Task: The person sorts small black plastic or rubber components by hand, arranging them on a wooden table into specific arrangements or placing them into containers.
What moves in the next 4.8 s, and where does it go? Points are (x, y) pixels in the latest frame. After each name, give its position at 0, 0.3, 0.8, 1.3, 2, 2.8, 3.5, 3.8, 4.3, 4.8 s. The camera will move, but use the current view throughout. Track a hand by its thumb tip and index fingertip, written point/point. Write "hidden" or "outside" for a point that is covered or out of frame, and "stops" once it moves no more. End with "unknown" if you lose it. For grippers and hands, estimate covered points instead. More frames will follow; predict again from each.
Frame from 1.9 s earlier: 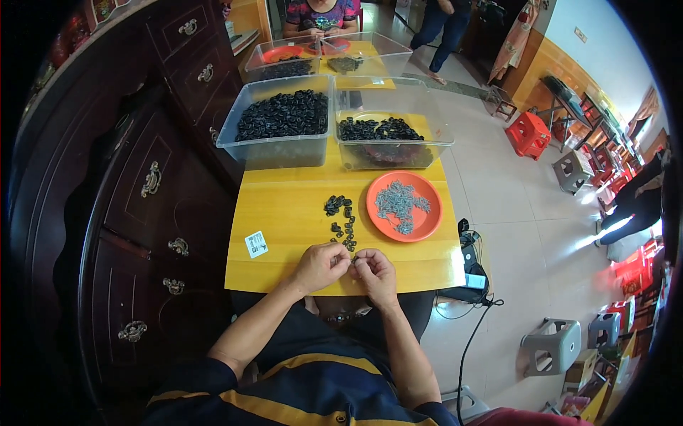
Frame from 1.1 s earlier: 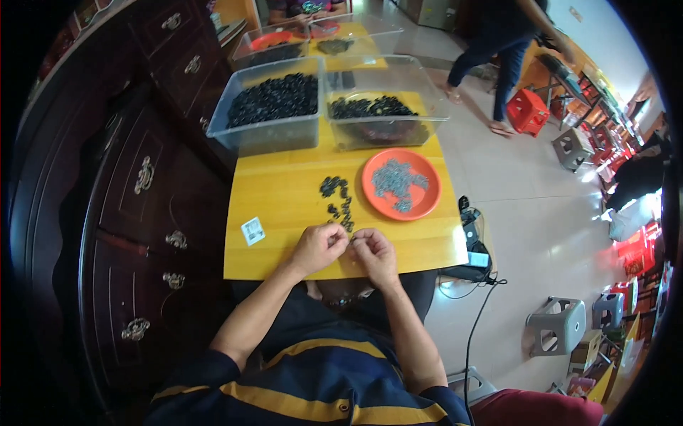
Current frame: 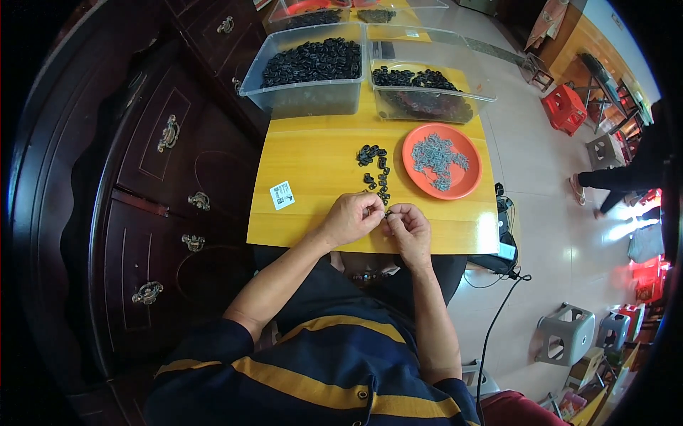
small black plastic insert: (388, 214) (388, 215) (390, 214) (390, 214) (388, 213) (388, 214) (378, 211) (388, 215) (396, 211) (413, 204)
left hand: (381, 213)/(378, 212) (381, 215)/(378, 214) (363, 187)/(368, 176) (369, 182)/(366, 179) (363, 182)/(367, 177) (364, 180)/(366, 178) (345, 172)/(350, 167) (361, 170)/(365, 166) (386, 205)/(386, 199) (404, 243)/(412, 232)
right hand: (391, 215)/(391, 211) (390, 216)/(389, 212) (394, 215)/(395, 211) (394, 215)/(395, 211) (393, 214)/(394, 210) (393, 214)/(393, 212) (382, 212)/(381, 208) (393, 216)/(393, 213) (399, 212)/(400, 207) (415, 208)/(416, 203)

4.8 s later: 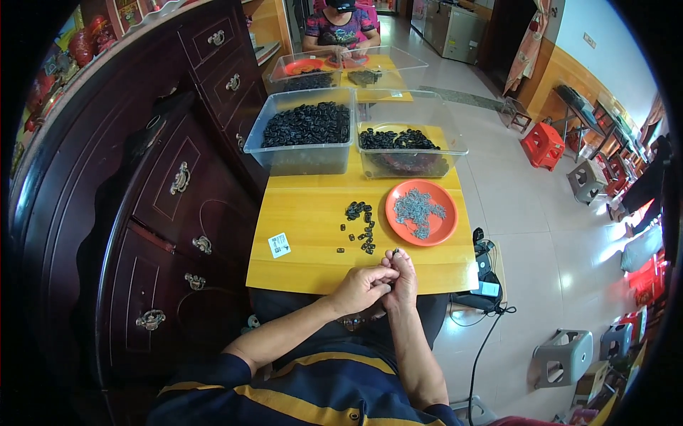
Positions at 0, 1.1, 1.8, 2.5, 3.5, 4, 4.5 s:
small black plastic insert: (396, 251) (388, 258) (374, 267) (370, 268) (365, 264) (363, 265) (373, 266)
left hand: (389, 285)/(396, 275) (368, 265)/(371, 254) (365, 264)/(371, 253) (361, 266)/(367, 257) (360, 267)/(365, 258) (357, 268)/(362, 259) (368, 269)/(375, 260)
right hand: (397, 254)/(399, 251) (392, 260)/(393, 256) (380, 268)/(380, 263) (374, 269)/(375, 263) (371, 265)/(369, 261) (368, 265)/(367, 261) (378, 268)/(377, 264)

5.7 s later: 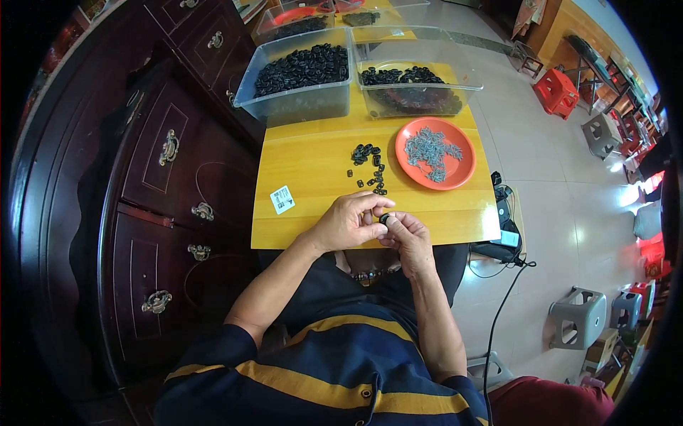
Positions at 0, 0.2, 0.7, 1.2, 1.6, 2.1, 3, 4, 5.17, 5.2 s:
left hand: (384, 230)/(390, 209) (388, 229)/(392, 202) (384, 228)/(388, 209) (385, 223)/(388, 205) (387, 220)/(390, 202) (386, 219)/(388, 203) (384, 216)/(387, 191) (382, 218)/(386, 197) (390, 217)/(392, 206) (393, 217)/(395, 206)
right hand: (390, 219)/(383, 218) (392, 217)/(385, 216) (396, 214)/(390, 215) (397, 211)/(393, 212) (398, 210)/(393, 212) (398, 210)/(394, 212) (398, 210)/(394, 211) (399, 210)/(395, 212) stops

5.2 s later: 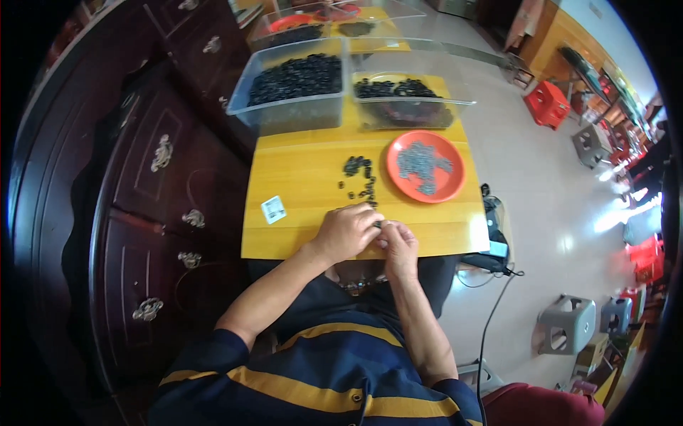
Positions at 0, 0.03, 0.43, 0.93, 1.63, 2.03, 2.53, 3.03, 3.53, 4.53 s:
small black plastic insert: (378, 225) (379, 225) (362, 219) (361, 215) (364, 214) (363, 214) (365, 216) (371, 219) (377, 222) hidden
black oval plastic shell: (377, 225) (378, 225) (361, 218) (360, 214) (364, 214) (363, 214) (365, 216) (370, 219) (376, 222) hidden
left hand: (374, 229)/(376, 219) (376, 229)/(378, 219) (363, 224)/(370, 216) (361, 218)/(369, 210) (363, 219)/(370, 211) (364, 219)/(371, 210) (366, 220)/(373, 212) (378, 224)/(382, 215) (377, 225)/(379, 215) (302, 135)/(305, 131)
right hand: (385, 222)/(378, 226) (387, 222)/(380, 226) (369, 218)/(364, 221) (368, 212)/(362, 216) (371, 212)/(365, 218) (371, 212)/(365, 216) (375, 214)/(368, 218) (383, 219)/(376, 222) (385, 219)/(381, 224) (378, 222)/(375, 227)

